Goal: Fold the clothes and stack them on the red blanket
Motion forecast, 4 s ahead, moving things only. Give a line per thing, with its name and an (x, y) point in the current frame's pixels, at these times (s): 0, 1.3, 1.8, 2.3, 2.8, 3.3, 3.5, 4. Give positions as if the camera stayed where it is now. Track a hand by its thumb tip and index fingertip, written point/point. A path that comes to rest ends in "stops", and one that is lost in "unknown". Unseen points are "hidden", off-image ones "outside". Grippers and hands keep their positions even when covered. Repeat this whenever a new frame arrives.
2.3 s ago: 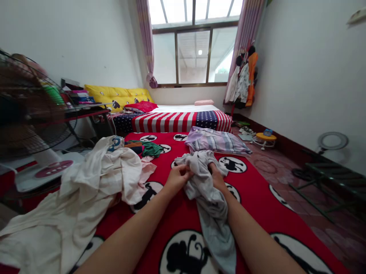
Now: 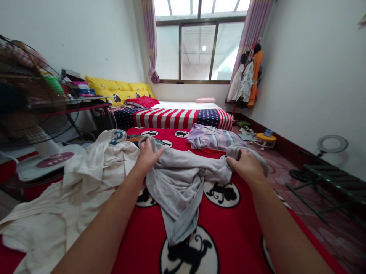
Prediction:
gray T-shirt: (184, 179) (190, 219) (190, 207) (191, 223) (193, 206) (194, 213) (192, 214) (191, 214)
left hand: (164, 148)/(155, 139) (182, 161)/(185, 158) (165, 151)/(169, 146) (178, 162)/(180, 158) (168, 150)/(168, 150) (159, 143)/(161, 144) (163, 144)/(164, 145) (166, 146)/(167, 146)
right hand: (228, 156)/(235, 153) (209, 169)/(208, 165) (225, 156)/(221, 150) (220, 167)/(217, 165) (239, 146)/(243, 145) (258, 156)/(262, 149) (225, 161)/(227, 155) (218, 166)/(215, 160)

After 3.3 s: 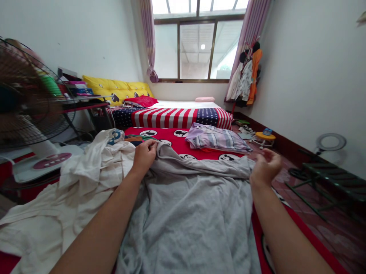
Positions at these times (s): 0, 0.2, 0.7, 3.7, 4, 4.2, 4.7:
gray T-shirt: (193, 213) (191, 215) (190, 214) (195, 183) stops
left hand: (158, 143)/(159, 144) (162, 143)/(163, 144) (164, 145)/(166, 146) (176, 143)/(171, 139) (161, 136)/(162, 139) (144, 134)/(152, 133) (174, 145)/(175, 145)
right hand: (258, 155)/(261, 148) (224, 161)/(226, 155) (217, 165)/(214, 159) (222, 152)/(225, 147) (224, 155)/(226, 150) (230, 155)/(230, 153) (235, 152)/(232, 149)

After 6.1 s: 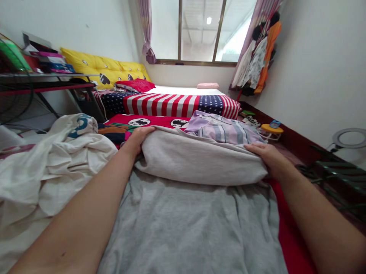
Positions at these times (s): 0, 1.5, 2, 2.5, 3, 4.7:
gray T-shirt: (197, 199) (195, 208) (187, 211) (185, 213) (188, 266) (209, 228)
right hand: (246, 145)/(246, 150) (229, 157)/(227, 152) (229, 157)/(227, 153) (233, 156)/(231, 155) outside (293, 186)/(288, 181)

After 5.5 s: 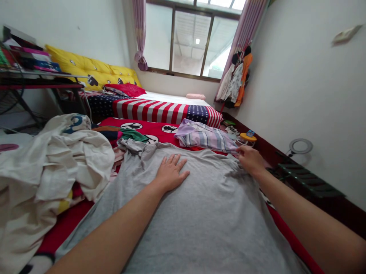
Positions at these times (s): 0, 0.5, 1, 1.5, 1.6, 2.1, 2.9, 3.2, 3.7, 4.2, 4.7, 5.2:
gray T-shirt: (192, 205) (187, 200) (186, 205) (185, 200) (186, 199) (187, 200) (185, 198) (185, 198) (186, 203) (187, 211) (181, 213) (182, 205)

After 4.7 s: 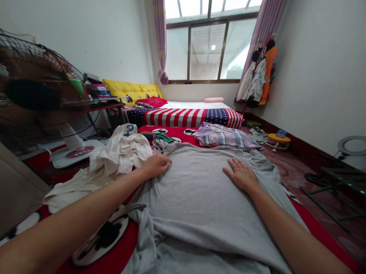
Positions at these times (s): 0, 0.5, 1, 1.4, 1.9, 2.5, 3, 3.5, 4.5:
gray T-shirt: (203, 198) (204, 194) (203, 194) (203, 192) (204, 190) (203, 189) (204, 191) (204, 193) (191, 186)
left hand: (170, 163)/(173, 160) (162, 153)/(165, 149) (151, 140)/(152, 137) (168, 142)/(168, 142) (172, 148)/(171, 147) (180, 142)/(182, 143) (184, 164)/(186, 160) (147, 199)/(129, 204) (125, 226)/(140, 203)

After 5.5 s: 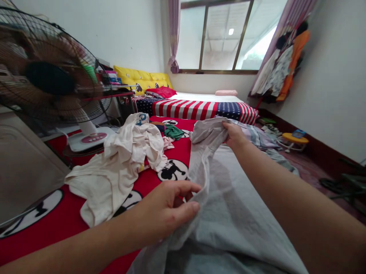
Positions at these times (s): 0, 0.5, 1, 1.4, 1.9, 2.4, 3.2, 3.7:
gray T-shirt: (229, 194) (239, 191) (238, 187) (235, 184) (234, 181) (227, 172) (228, 174) (235, 195)
left hand: (208, 210)/(210, 199) (233, 200)/(231, 190) (226, 193)/(217, 172) (227, 193)/(218, 172) (228, 192)/(217, 171) (227, 193)/(217, 172) (226, 190)/(218, 172) (225, 192)/(218, 171)
right hand: (220, 124)/(220, 123) (229, 155)/(233, 147) (250, 153)/(249, 150) (223, 149)/(225, 148) (244, 147)/(241, 144) (199, 132)/(197, 131) (197, 135)/(199, 131) (230, 186)/(223, 177)

